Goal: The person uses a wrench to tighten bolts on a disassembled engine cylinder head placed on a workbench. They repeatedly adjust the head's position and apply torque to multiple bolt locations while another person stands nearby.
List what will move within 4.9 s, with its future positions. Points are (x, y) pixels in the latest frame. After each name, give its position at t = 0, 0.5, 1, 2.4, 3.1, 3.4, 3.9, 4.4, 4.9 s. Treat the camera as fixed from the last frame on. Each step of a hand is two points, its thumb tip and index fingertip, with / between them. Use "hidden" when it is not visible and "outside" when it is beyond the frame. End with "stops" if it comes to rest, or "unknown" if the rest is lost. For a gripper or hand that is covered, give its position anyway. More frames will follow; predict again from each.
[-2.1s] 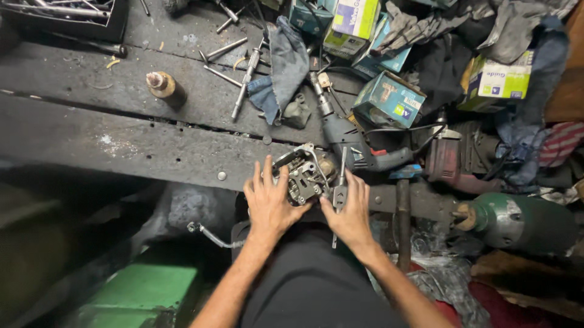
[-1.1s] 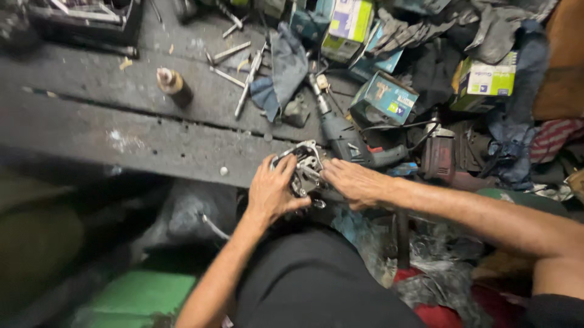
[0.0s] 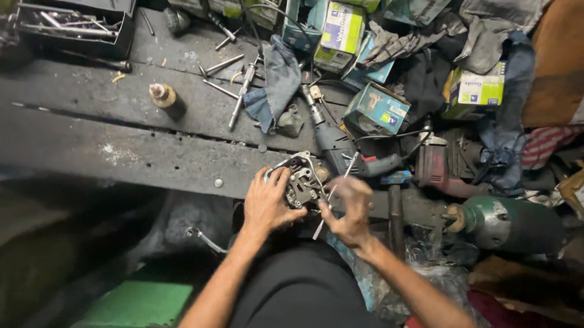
steel tap wrench: (332, 197) (315, 184) (318, 194) (337, 193) (340, 196) (340, 200) (340, 198) (339, 198) (335, 195)
right hand: (325, 205)/(333, 189) (341, 208)/(323, 182) (326, 198)/(318, 189) (332, 212)/(322, 206) (332, 234)/(326, 227) (332, 207)/(349, 179) (358, 188)/(366, 180) (354, 208)/(349, 208) (328, 203)/(336, 177)

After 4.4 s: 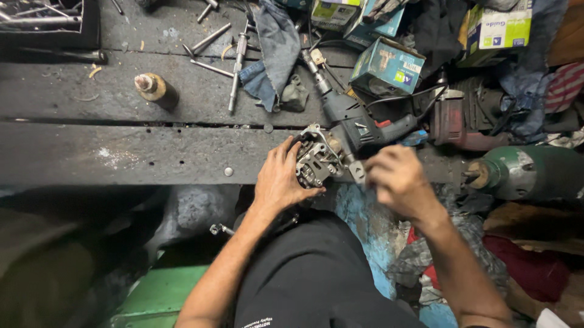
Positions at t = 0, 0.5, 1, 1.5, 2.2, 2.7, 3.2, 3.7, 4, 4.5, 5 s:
steel tap wrench: (357, 170) (353, 167) (358, 172) (358, 168) (359, 169) (358, 163) (350, 168) (370, 159) (352, 152) (366, 164) (362, 154)
left hand: (320, 192)/(297, 141) (320, 193)/(296, 142) (319, 192)/(295, 141) (316, 193)/(295, 141) (319, 191)/(293, 141) (319, 191)/(294, 141) (318, 191)/(294, 140) (318, 191)/(294, 140) (320, 190)/(294, 140) (322, 189)/(289, 147) (315, 188)/(285, 144)
right hand: (375, 178)/(370, 179) (346, 177)/(351, 147) (389, 166)/(380, 162) (358, 164)/(373, 180) (364, 180)/(339, 162) (366, 188)/(344, 179) (358, 175)/(339, 154) (361, 165)/(358, 136) (352, 153)/(346, 142) (361, 158)/(365, 154) (339, 171)/(340, 164)

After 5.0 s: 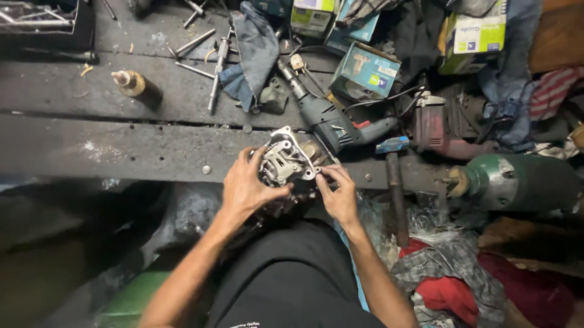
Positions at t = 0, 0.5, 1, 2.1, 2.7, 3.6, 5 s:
engine cylinder head: (287, 164) (279, 185) (274, 185) (274, 169) (274, 158) (249, 139) (249, 139)
steel tap wrench: (336, 164) (336, 164) (336, 164) (344, 162) (356, 170) (339, 184) (219, 129)
steel threading tap: (325, 166) (323, 159) (323, 159) (331, 172) (345, 180) (325, 208) (222, 123)
left hand: (290, 191)/(263, 147) (280, 212)/(261, 169) (278, 211)/(255, 172) (287, 189)/(252, 154) (291, 173)/(248, 156) (314, 228)/(316, 217) outside
right hand: (318, 176)/(319, 170) (318, 198)/(323, 195) (315, 193)/(318, 190) (343, 168)/(345, 157) (356, 173)/(360, 168) (333, 195)/(342, 189) (230, 106)/(217, 107)

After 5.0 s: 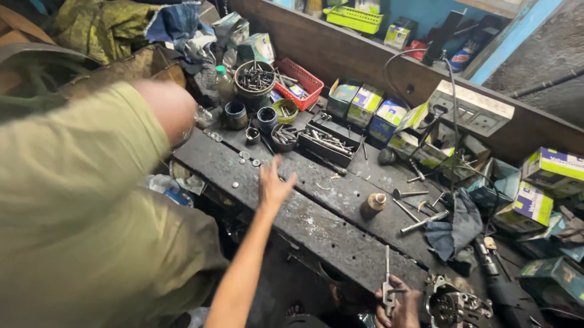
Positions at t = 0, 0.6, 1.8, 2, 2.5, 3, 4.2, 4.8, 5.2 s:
steel tap wrench: (387, 293) (405, 299) (412, 321) (393, 317) (345, 308) (342, 308) (346, 278) (367, 294) (367, 295)
round black cup of taps: (285, 138) (282, 131) (385, 269) stops
steel threading tap: hidden hidden hidden hidden hidden hidden (413, 312) (404, 307) (400, 307)
left hand: (295, 175)/(279, 156) (289, 144)/(273, 114) (374, 293)/(375, 255) (365, 309)/(370, 300) (342, 296)/(353, 312) (344, 298)/(349, 312) (349, 269)/(353, 280) (384, 311)/(386, 309) (383, 308)/(379, 312)
right hand: (417, 282)/(392, 275) (431, 285)/(407, 266) (409, 322)/(413, 310) (397, 325)/(400, 317) (358, 314)/(360, 300) (393, 288)/(392, 278) (428, 321)/(436, 316) (416, 317)/(425, 313) (404, 315)/(411, 308)

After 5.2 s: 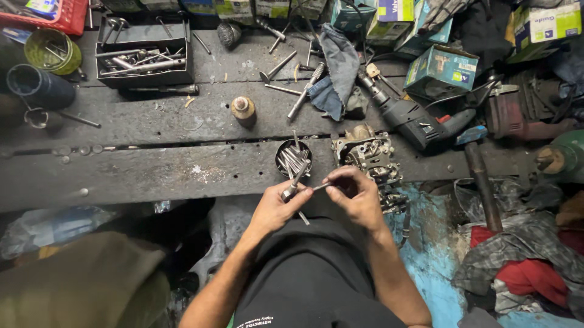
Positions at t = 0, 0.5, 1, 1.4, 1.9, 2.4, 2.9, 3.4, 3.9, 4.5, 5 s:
steel tap wrench: (289, 192) (290, 199) (283, 194) (277, 192) (262, 196) (267, 195) (273, 188) (263, 190) (267, 188) (271, 179) (287, 172)
steel threading tap: hidden hidden hidden hidden (280, 195) (283, 194) (285, 194) (291, 196) (303, 114) stops
steel threading tap: (321, 187) (320, 198) (317, 193) (312, 165) (311, 111) (390, 112) hidden hidden hidden (317, 165) (298, 174)
left hand: (308, 193)/(308, 196) (309, 202)/(304, 205) (302, 197)/(301, 203) (292, 191)/(299, 188) (262, 186)/(275, 184) (264, 181)/(277, 187) (274, 179)/(281, 186) (263, 176)/(271, 183) (268, 183)/(276, 188) (279, 190)/(263, 167) (294, 183)/(282, 161)
right hand: (327, 191)/(330, 182) (333, 204)/(334, 194) (332, 203)/(331, 181) (328, 165)/(328, 158) (318, 108)/(321, 100) (392, 86)/(378, 95) (294, 202)/(295, 193) (306, 194)/(310, 190) (318, 108)/(322, 103) (317, 167)/(322, 159) (304, 178)/(310, 174)

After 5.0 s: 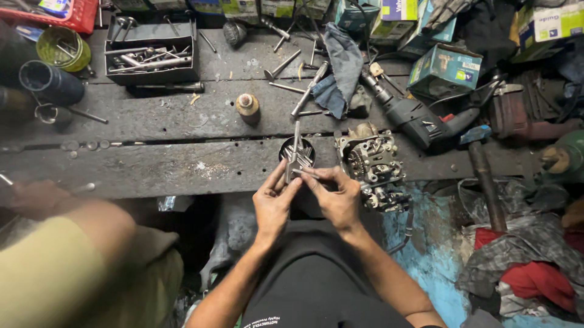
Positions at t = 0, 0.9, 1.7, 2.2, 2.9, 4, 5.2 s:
steel tap wrench: (291, 170) (259, 225) (264, 232) (264, 215) (337, 206) (402, 167) (390, 173)
steel threading tap: (302, 172) (284, 220) (286, 214) (281, 206) (352, 204) hidden hidden
left hand: (298, 182)/(287, 159) (261, 233)/(267, 227) (275, 237)/(276, 229) (265, 219)/(269, 211) (340, 211)/(341, 204) (402, 167)/(403, 159) (405, 162)/(398, 127)
right hand: (308, 177)/(314, 173) (297, 221)/(299, 211) (299, 240)/(290, 235) (305, 308)/(319, 284) outside (471, 193)/(463, 182) (392, 190)/(391, 196)

